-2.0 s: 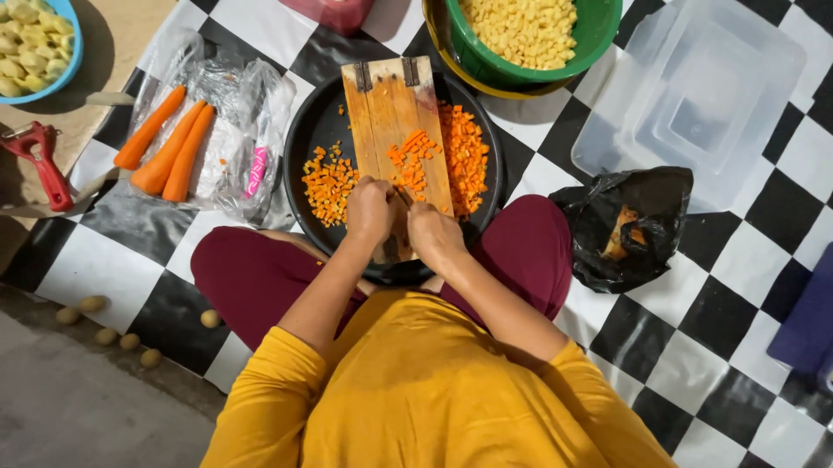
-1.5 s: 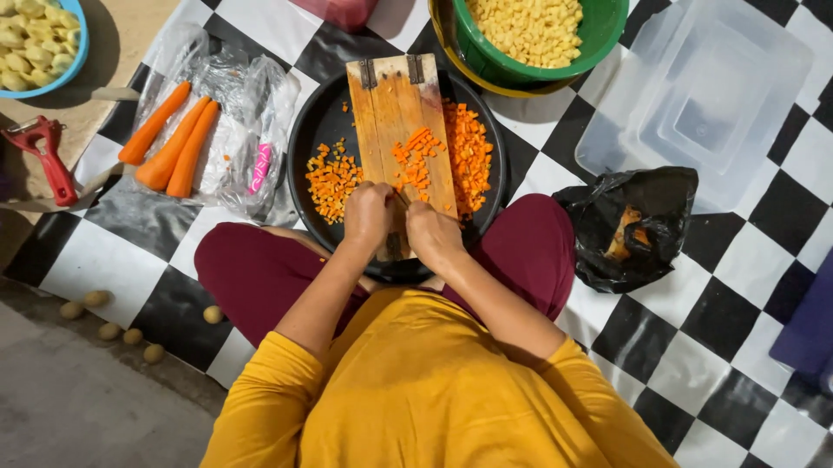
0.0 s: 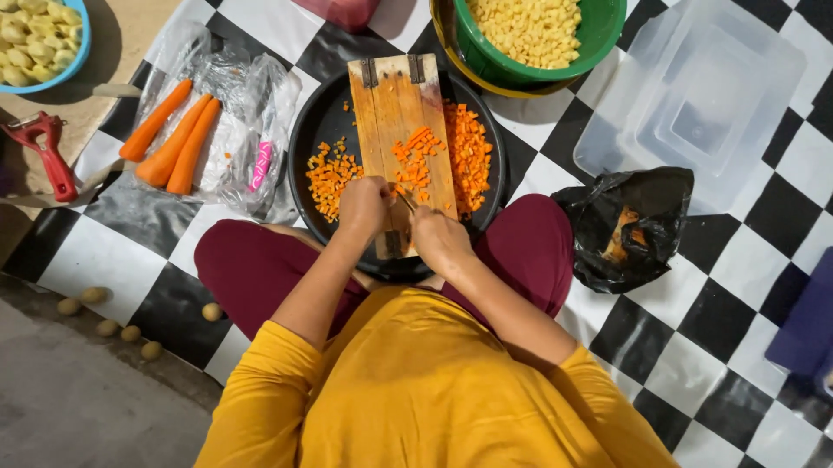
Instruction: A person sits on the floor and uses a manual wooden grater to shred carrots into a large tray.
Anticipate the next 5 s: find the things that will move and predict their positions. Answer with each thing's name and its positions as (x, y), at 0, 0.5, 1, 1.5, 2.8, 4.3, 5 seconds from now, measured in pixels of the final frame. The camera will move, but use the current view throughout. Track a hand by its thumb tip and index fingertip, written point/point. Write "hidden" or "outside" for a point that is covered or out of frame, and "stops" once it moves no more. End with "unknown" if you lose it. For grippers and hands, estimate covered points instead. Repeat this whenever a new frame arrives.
small knife with pink handle: (406, 202) (398, 205) (399, 209) (422, 220) (460, 205) (502, 259) (478, 226)
peeled carrot: (156, 120) (156, 120) (156, 120) (156, 120) (156, 120) (199, 154) (429, 203)
bunch of diced carrot: (416, 159) (416, 159) (416, 159) (416, 159) (446, 200) (517, 206) (517, 206)
left hand: (386, 201)/(386, 202) (382, 201)/(386, 201) (381, 203)/(383, 206) (382, 203)/(379, 202) (457, 132)/(431, 92) (193, 191)/(192, 184) (464, 224)/(464, 206)
right hand: (414, 220)/(422, 225) (400, 220)/(414, 225) (402, 224)/(414, 231) (427, 233)/(438, 240) (457, 216)/(448, 227) (506, 235)/(486, 250) (477, 236)/(480, 227)

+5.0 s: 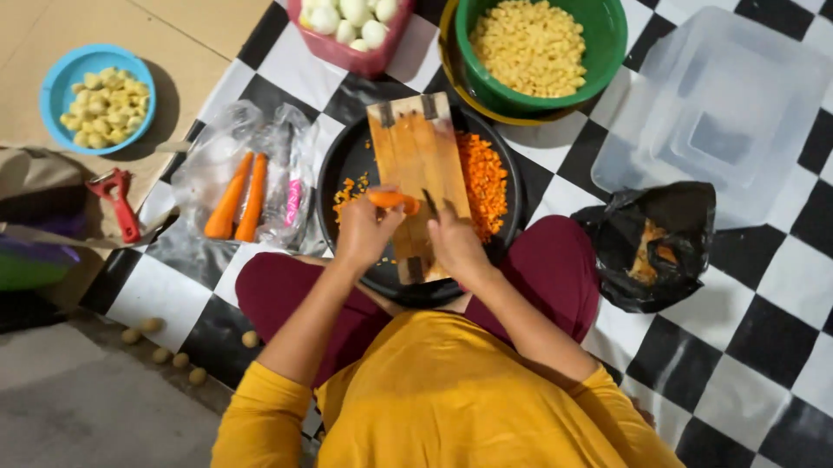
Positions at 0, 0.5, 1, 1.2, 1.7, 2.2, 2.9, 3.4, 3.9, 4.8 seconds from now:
small knife with pink handle: (432, 208) hidden hidden hidden hidden (399, 185) (398, 171) (384, 164) (381, 166) hidden
peeled carrot: (391, 200) (390, 159) (388, 151) (386, 148) (384, 141) (357, 142) (360, 127) (361, 110) (356, 102) (340, 85)
lengthwise carrot slice: hidden hidden hidden hidden hidden (396, 164) (408, 126) stops
left hand: (395, 205)/(393, 188) (386, 151)/(375, 156) (387, 150)/(370, 156) (383, 150)/(372, 156) (385, 149)/(379, 154) (324, 113)/(345, 143) (363, 160)/(352, 149) (369, 157)/(364, 139) (370, 156)/(364, 140) (370, 152)/(363, 146)
right hand: (428, 217)/(439, 210) (399, 178)/(411, 194) (400, 196)/(407, 210) (401, 205)/(405, 202) (405, 185)/(406, 184) (408, 199)/(408, 202) (408, 191)/(410, 175) (391, 180)/(399, 180) (388, 180)/(398, 181) (408, 195)/(403, 178)

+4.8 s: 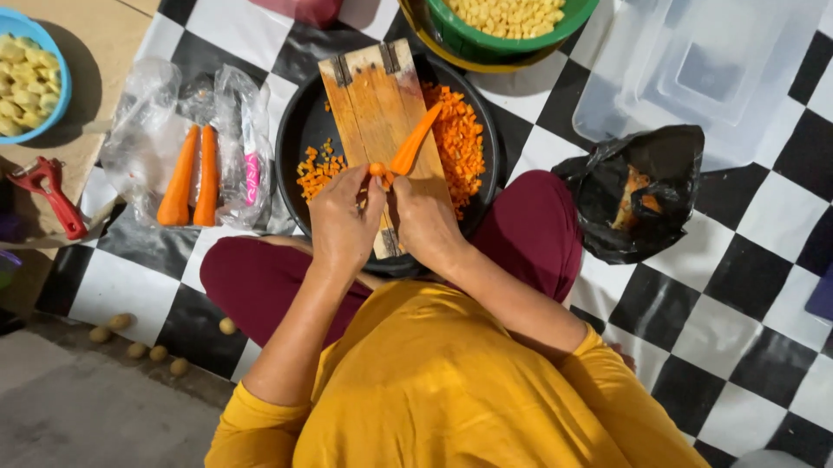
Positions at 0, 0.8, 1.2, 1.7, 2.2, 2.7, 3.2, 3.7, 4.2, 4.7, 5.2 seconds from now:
small knife with pink handle: hidden hidden hidden hidden (400, 188) (431, 200) (452, 195) (410, 166) (396, 143) (419, 191) (412, 183)
peeled carrot: (379, 172) (384, 174) (383, 169) (375, 165) (320, 139) (338, 184) stops
lengthwise carrot slice: (415, 140) (415, 140) (415, 140) (415, 140) (415, 140) (407, 155) (376, 194) (395, 173) (390, 164) (400, 174) (388, 153)
left hand: (376, 180)/(366, 167) (393, 177)/(382, 160) (392, 176)/(382, 160) (379, 166)/(371, 159) (263, 113)/(270, 116) (401, 210)/(388, 179) (364, 151)/(375, 152) (388, 154)/(382, 148) (391, 144)/(391, 155) (388, 141)/(388, 156) (385, 149)/(387, 158)
right hand: (406, 213)/(402, 193) (390, 204)/(398, 208) (401, 195)/(398, 200) (398, 211)/(407, 206) (407, 194)/(417, 204) (426, 218)/(437, 222) (452, 208)/(454, 221) (414, 186)/(423, 186) (407, 170)/(407, 167) (422, 210)/(428, 204) (400, 169)/(402, 171)

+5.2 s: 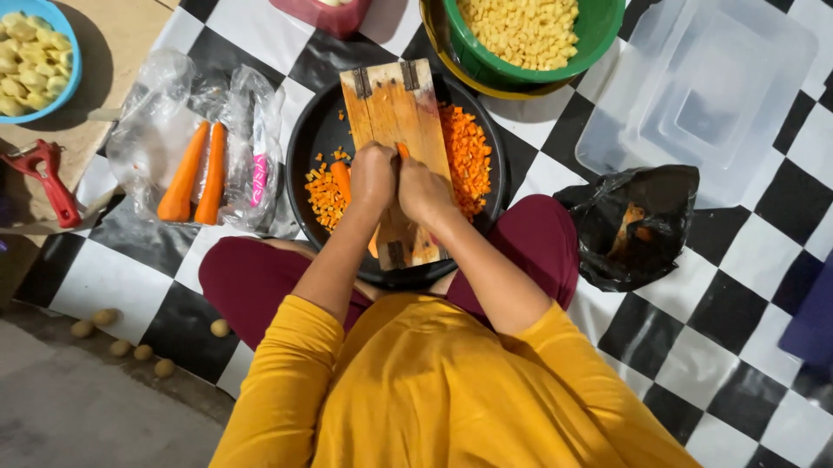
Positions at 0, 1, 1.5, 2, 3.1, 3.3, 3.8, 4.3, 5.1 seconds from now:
small knife with pink handle: (420, 188) (406, 171) (457, 232) (428, 167) (421, 164) (431, 180) (429, 182) (423, 182) (419, 188)
lengthwise carrot slice: (401, 156) (405, 162) (411, 186) (415, 164) (411, 159) (410, 163) (407, 163) (407, 164) (394, 171)
left hand: (394, 155)/(395, 163) (385, 147)/(390, 161) (414, 163)/(391, 159) (404, 167)/(406, 158) (399, 159)/(397, 159) (406, 158)/(397, 155) (398, 166)/(399, 168) (403, 180)/(391, 173) (398, 178)/(390, 175)
right hand: (409, 174)/(408, 177) (412, 188)/(413, 193) (462, 244)/(466, 257) (431, 182)/(440, 188) (425, 185)/(432, 191) (435, 198)/(442, 202) (434, 202)/(440, 207) (426, 203)/(433, 207) (422, 208)/(431, 210)

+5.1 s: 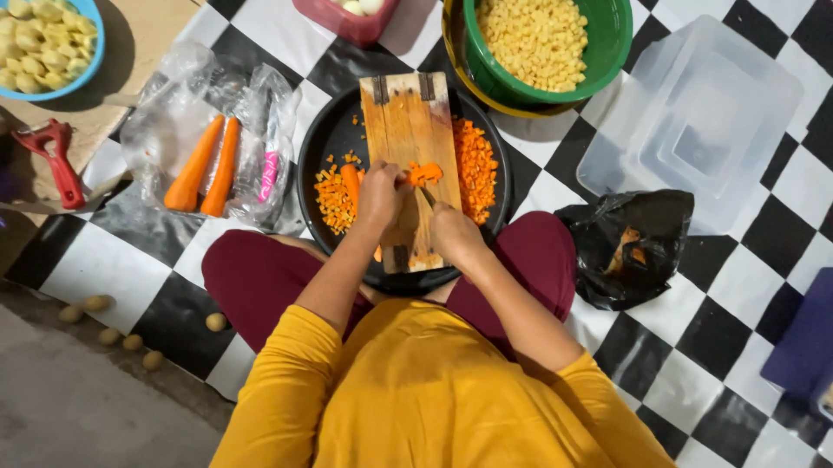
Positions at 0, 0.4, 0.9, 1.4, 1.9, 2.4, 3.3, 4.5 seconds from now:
small knife with pink handle: (428, 196) (421, 190) (423, 191) (417, 193) (414, 188) (405, 187) (424, 205) (413, 205)
lengthwise carrot slice: (407, 178) (403, 175) (400, 181) (397, 180) (397, 184) (394, 185) (406, 190) (399, 196)
left hand: (407, 185)/(400, 182) (406, 188)/(396, 184) (400, 192)/(393, 190) (401, 192)/(394, 189) (399, 192)/(392, 191) (395, 192)/(391, 193) (405, 196)/(400, 196) (398, 201)/(394, 202)
right hand: (430, 216)/(437, 219) (424, 208)/(433, 216) (429, 209)/(435, 215) (423, 210)/(431, 216) (417, 204)/(427, 212) (411, 203)/(420, 210) (426, 219)/(440, 224) (418, 222)/(428, 225)

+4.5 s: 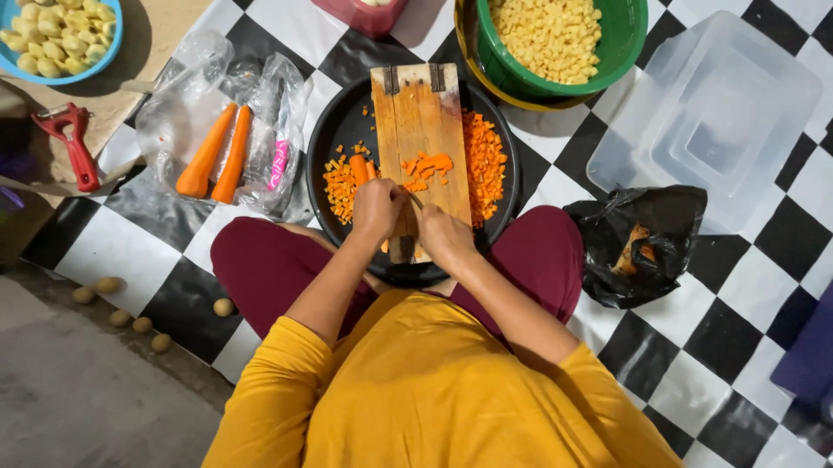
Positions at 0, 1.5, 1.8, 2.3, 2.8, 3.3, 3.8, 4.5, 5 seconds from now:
small knife with pink handle: (418, 203) (429, 220) (473, 222) (488, 226) (470, 225) (422, 212) (457, 185) (414, 144) (424, 181)
peeled carrot: (361, 172) (361, 172) (361, 172) (361, 172) (337, 204) (303, 147) (393, 186) (398, 182) (389, 173)
bunch of diced carrot: (427, 169) (427, 169) (421, 177) (465, 185) (464, 179) (464, 179) hidden hidden hidden
left hand: (402, 198)/(398, 199) (388, 200)/(383, 197) (433, 199)/(396, 162) (451, 170)/(445, 143) (361, 191)/(359, 190) (317, 121)/(318, 127) (396, 161)/(391, 160) (405, 171)/(399, 169) (402, 167)/(405, 171)
right hand: (422, 220)/(432, 224) (432, 235)/(444, 239) (469, 230)/(463, 246) (485, 234)/(476, 249) (468, 233)/(461, 250) (424, 229)/(424, 228) (451, 181)/(448, 183) (417, 160)/(420, 167) (426, 196)/(428, 205)

